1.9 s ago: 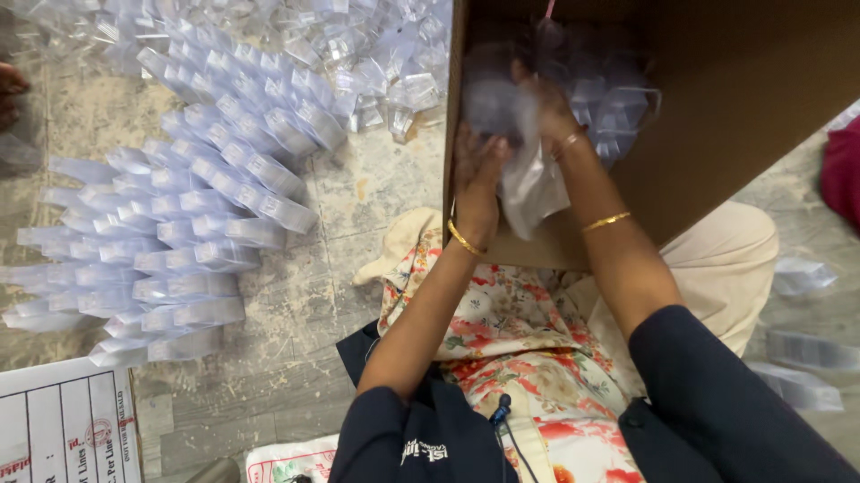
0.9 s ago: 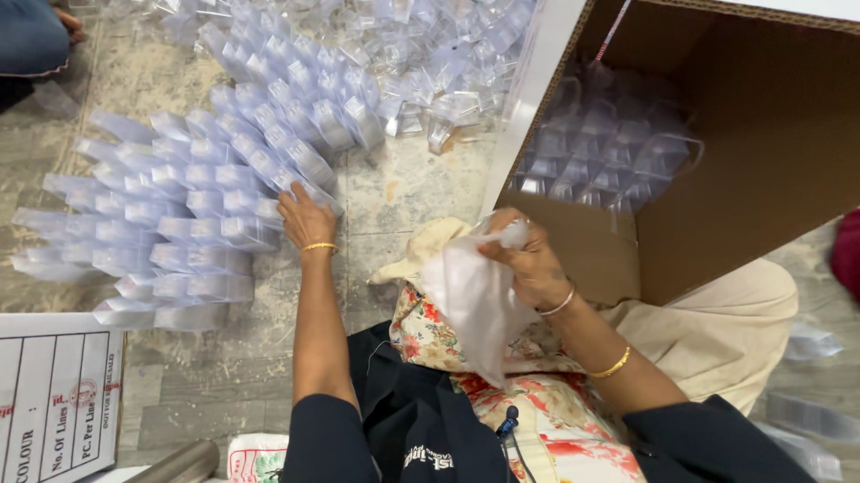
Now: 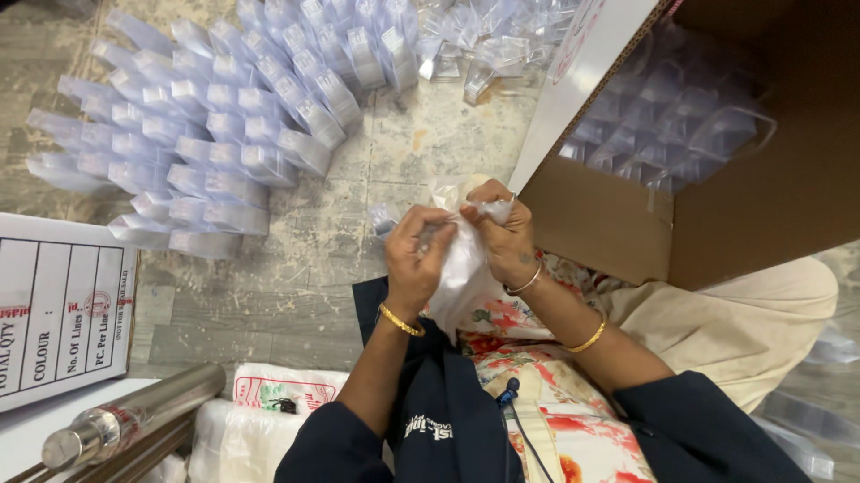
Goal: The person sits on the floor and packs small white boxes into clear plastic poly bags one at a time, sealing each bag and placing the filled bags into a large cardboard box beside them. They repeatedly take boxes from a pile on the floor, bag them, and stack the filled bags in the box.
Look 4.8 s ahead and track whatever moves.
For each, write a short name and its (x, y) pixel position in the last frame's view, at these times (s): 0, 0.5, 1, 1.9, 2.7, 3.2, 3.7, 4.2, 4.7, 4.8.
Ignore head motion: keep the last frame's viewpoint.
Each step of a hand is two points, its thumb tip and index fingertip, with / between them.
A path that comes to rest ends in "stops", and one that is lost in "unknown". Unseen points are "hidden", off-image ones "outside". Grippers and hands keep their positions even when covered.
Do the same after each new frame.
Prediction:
bunch of clear poly bags: (460, 262) (466, 262) (463, 268) (461, 265) (455, 272) (464, 266) (463, 225) (442, 259) (449, 254) (452, 253)
stack of clear plastic boxes: (305, 150) (305, 150) (305, 150) (305, 150) (305, 150) (305, 150) (305, 150) (323, 163) (335, 191) (325, 198)
left hand: (450, 232)/(444, 220) (444, 222)/(442, 224) (425, 219)/(425, 220) (434, 220)/(433, 225) (426, 239)/(434, 241) (370, 224)/(368, 213) (353, 208)/(326, 193) (340, 167)/(301, 144) (364, 194)/(330, 178) (363, 204)/(332, 185)
right hand: (462, 210)/(471, 211) (470, 212)/(487, 197) (472, 205)/(480, 201) (467, 210)/(477, 204) (467, 209)/(460, 226) (419, 212)/(422, 207) (402, 202)/(396, 184) (441, 206)/(450, 198) (446, 205)/(456, 195) (451, 199)/(451, 193)

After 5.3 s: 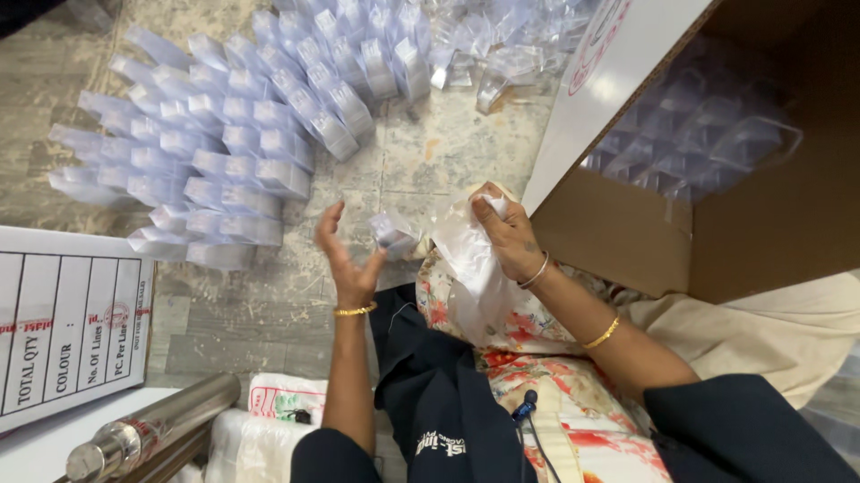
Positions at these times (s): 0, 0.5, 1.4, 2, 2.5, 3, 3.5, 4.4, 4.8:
bunch of clear poly bags: (474, 268) (493, 276) (452, 271) (453, 271) (476, 274) (471, 274) (466, 274) (472, 281) (466, 293)
stack of clear plastic boxes: (400, 244) hidden hidden (406, 211) (438, 166) stops
stack of clear plastic boxes: (392, 232) (392, 232) (399, 207) (403, 192) (435, 139) stops
stack of clear plastic boxes: (336, 137) (336, 137) (336, 137) (336, 137) (336, 137) (338, 137) (395, 225) stops
clear poly bag: hidden (447, 243) (387, 234) (403, 196) (436, 147) stops
left hand: (392, 249)/(345, 208) (440, 257)/(425, 240) (359, 232)/(348, 226) (426, 222)/(419, 215) (362, 158)/(327, 129) (349, 134)/(320, 115) (411, 218)/(388, 204) (452, 236)/(445, 226) (451, 237)/(447, 236)
right hand: (476, 198)/(471, 212) (492, 191)/(482, 215) (411, 213)/(414, 206) (455, 218)/(457, 204) (469, 212)/(471, 213) (461, 212)/(462, 214) (462, 212)/(460, 224) (461, 219)/(471, 200) (458, 215)/(458, 233)

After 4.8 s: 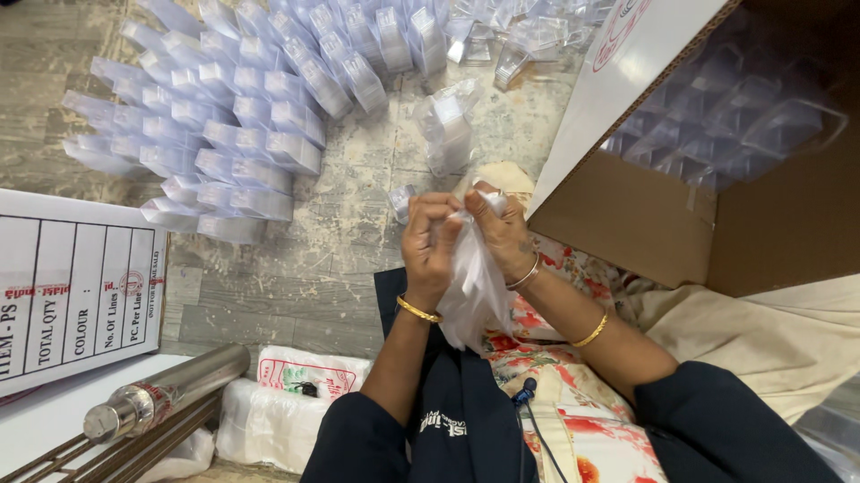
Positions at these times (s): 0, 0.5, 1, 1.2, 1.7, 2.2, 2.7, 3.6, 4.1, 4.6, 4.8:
bunch of clear poly bags: (473, 275) (472, 271) (469, 281) (473, 278) (467, 245) (469, 243) (474, 256) (475, 243) (473, 287) (469, 256) (471, 258)
stack of clear plastic boxes: (293, 150) (293, 150) (293, 150) (293, 150) (293, 150) (292, 150) (354, 183) (396, 199) (396, 199) (396, 201) (397, 190)
clear poly bag: hidden hidden hidden hidden hidden hidden hidden hidden (442, 254) (401, 206) (400, 194)
left hand: (461, 218)/(456, 216) (440, 222)/(418, 189) (458, 222)/(457, 218) (414, 231)/(420, 230) (387, 195)/(379, 189) (300, 151)/(249, 139) (376, 181)/(337, 160) (407, 217)/(357, 175) (423, 251)/(418, 242) (377, 186)/(381, 186) (381, 178)/(381, 177)
right hand: (469, 195)/(468, 213) (469, 205)/(480, 185) (470, 198)/(462, 208) (480, 196)/(467, 208) (420, 187)/(423, 185) (449, 195)/(444, 182) (463, 197)/(461, 193) (477, 190)/(478, 198) (465, 205)/(467, 225) (417, 195)/(418, 178) (441, 199)/(442, 165)

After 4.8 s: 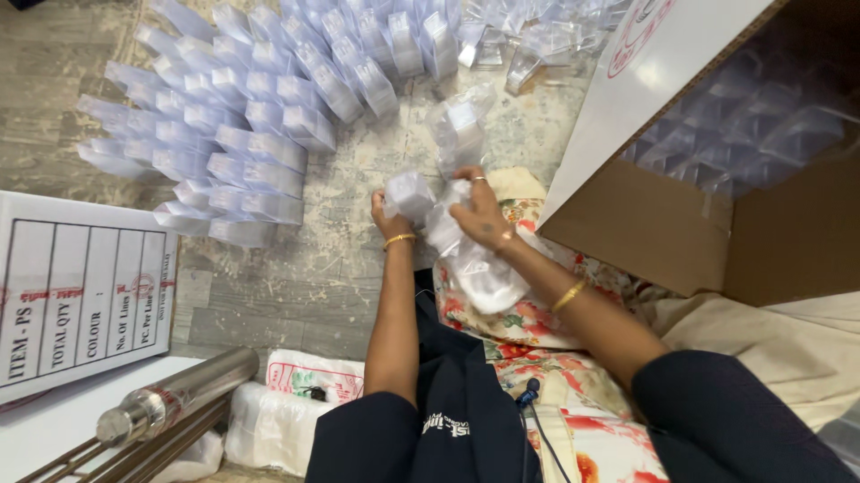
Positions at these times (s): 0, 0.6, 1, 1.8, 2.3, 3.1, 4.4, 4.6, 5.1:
bunch of clear poly bags: (480, 262) (497, 256) (497, 255) (491, 278) (464, 256) (474, 259) (478, 248) (473, 278) (464, 273)
stack of clear plastic boxes: (415, 209) (448, 143) stops
stack of clear plastic boxes: (407, 193) (442, 121) stops
stack of clear plastic boxes: (339, 95) (339, 95) (374, 92) (410, 219) stops
stack of clear plastic boxes: hidden (278, 189) (278, 189) (278, 189) (278, 189) (271, 205) (404, 210) stops
clear poly bag: (410, 199) (444, 131) stops
left hand: (390, 181)/(390, 180) (381, 102)/(345, 80) (403, 109)/(382, 77) (446, 242)/(455, 238) (385, 200)/(377, 192) (285, 191)/(236, 180) (426, 235)/(385, 199) (461, 241)/(448, 236) (373, 228)/(371, 217)
right hand: (450, 203)/(452, 169) (495, 204)/(496, 196) (493, 206)/(503, 198) (481, 204)/(466, 219) (421, 196)/(426, 191) (470, 204)/(472, 201) (481, 191)/(488, 213) (458, 210)/(461, 224) (443, 218)/(446, 220)

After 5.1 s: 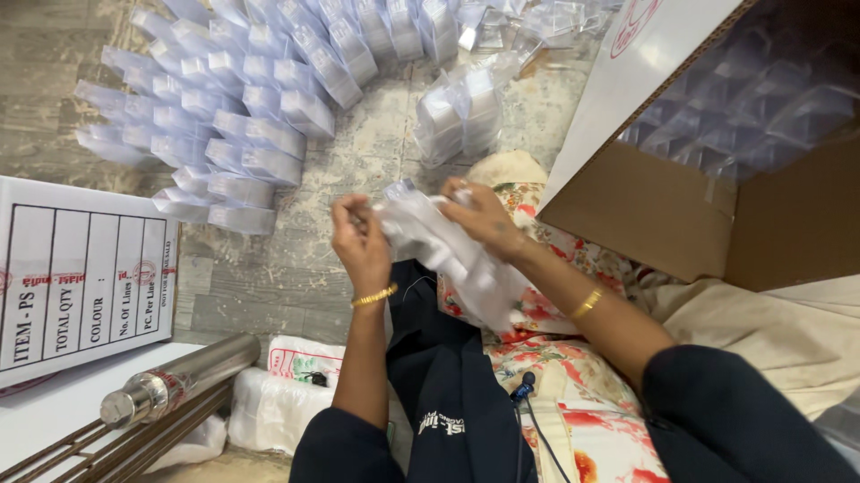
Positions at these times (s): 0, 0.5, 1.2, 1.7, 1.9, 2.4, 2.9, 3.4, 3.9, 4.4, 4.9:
bunch of clear poly bags: (464, 262) (477, 256) (502, 238) (499, 237) (485, 239) (470, 269) (462, 275) (472, 256) (476, 252) (480, 248) (479, 241)
stack of clear plastic boxes: (411, 208) (413, 209) (418, 140) stops
stack of clear plastic boxes: (400, 196) (400, 192) (407, 115) stops
stack of clear plastic boxes: (308, 114) (308, 114) (305, 110) (351, 151) (398, 200) (403, 216) stops
stack of clear plastic boxes: (273, 165) (273, 165) (273, 165) (273, 165) (273, 165) (273, 165) (273, 165) (273, 165) (292, 172) (357, 198) (398, 218)
clear poly bag: (410, 221) (404, 197) (410, 127) stops
left hand: (371, 216)/(369, 205) (384, 191)/(373, 175) (312, 105)/(265, 94) (358, 154)/(333, 121) (403, 206)/(388, 178) (431, 221)/(437, 223) (387, 224)/(378, 219) (351, 185)/(351, 188) (315, 161)/(269, 152) (382, 200)/(349, 182) (416, 233)/(364, 193)
right hand: (442, 206)/(445, 208) (431, 190)/(437, 158) (482, 195)/(481, 182) (488, 184)/(489, 176) (483, 183)/(480, 187) (446, 198)/(456, 214) (430, 215)/(439, 215) (419, 203)/(416, 168) (459, 191)/(466, 183) (472, 197)/(479, 187) (481, 175)/(493, 202)

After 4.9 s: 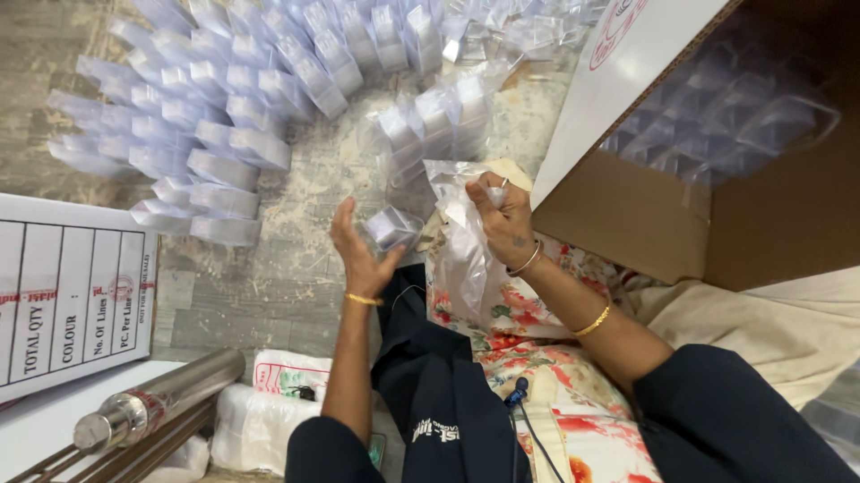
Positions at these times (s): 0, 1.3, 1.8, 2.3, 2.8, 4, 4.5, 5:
bunch of clear poly bags: (468, 248) (475, 250) (482, 270) (480, 270) (480, 265) (457, 257) (462, 258) (469, 272)
stack of clear plastic boxes: (399, 237) (400, 242) (380, 171) (415, 136) stops
stack of clear plastic boxes: (386, 227) (385, 228) (370, 152) (408, 110) (405, 101) stops
stack of clear plastic boxes: (285, 94) (285, 94) (285, 94) (285, 94) (304, 84) (390, 219) stops
clear poly bag: hidden (391, 232) (370, 157) (410, 117) stops
left hand: (403, 242)/(351, 202) (367, 233)/(376, 226) (349, 158)/(355, 150) (387, 110)/(391, 108) (341, 87)/(309, 51) (426, 215)/(424, 221) (451, 223)/(442, 219) (447, 233)/(447, 230)
right hand: (468, 183)/(480, 210) (411, 209)/(413, 196) (441, 224)/(441, 210) (454, 230)/(451, 221) (471, 219)/(466, 209) (458, 202)/(470, 197) (459, 203)/(461, 200) (463, 196)/(462, 217)

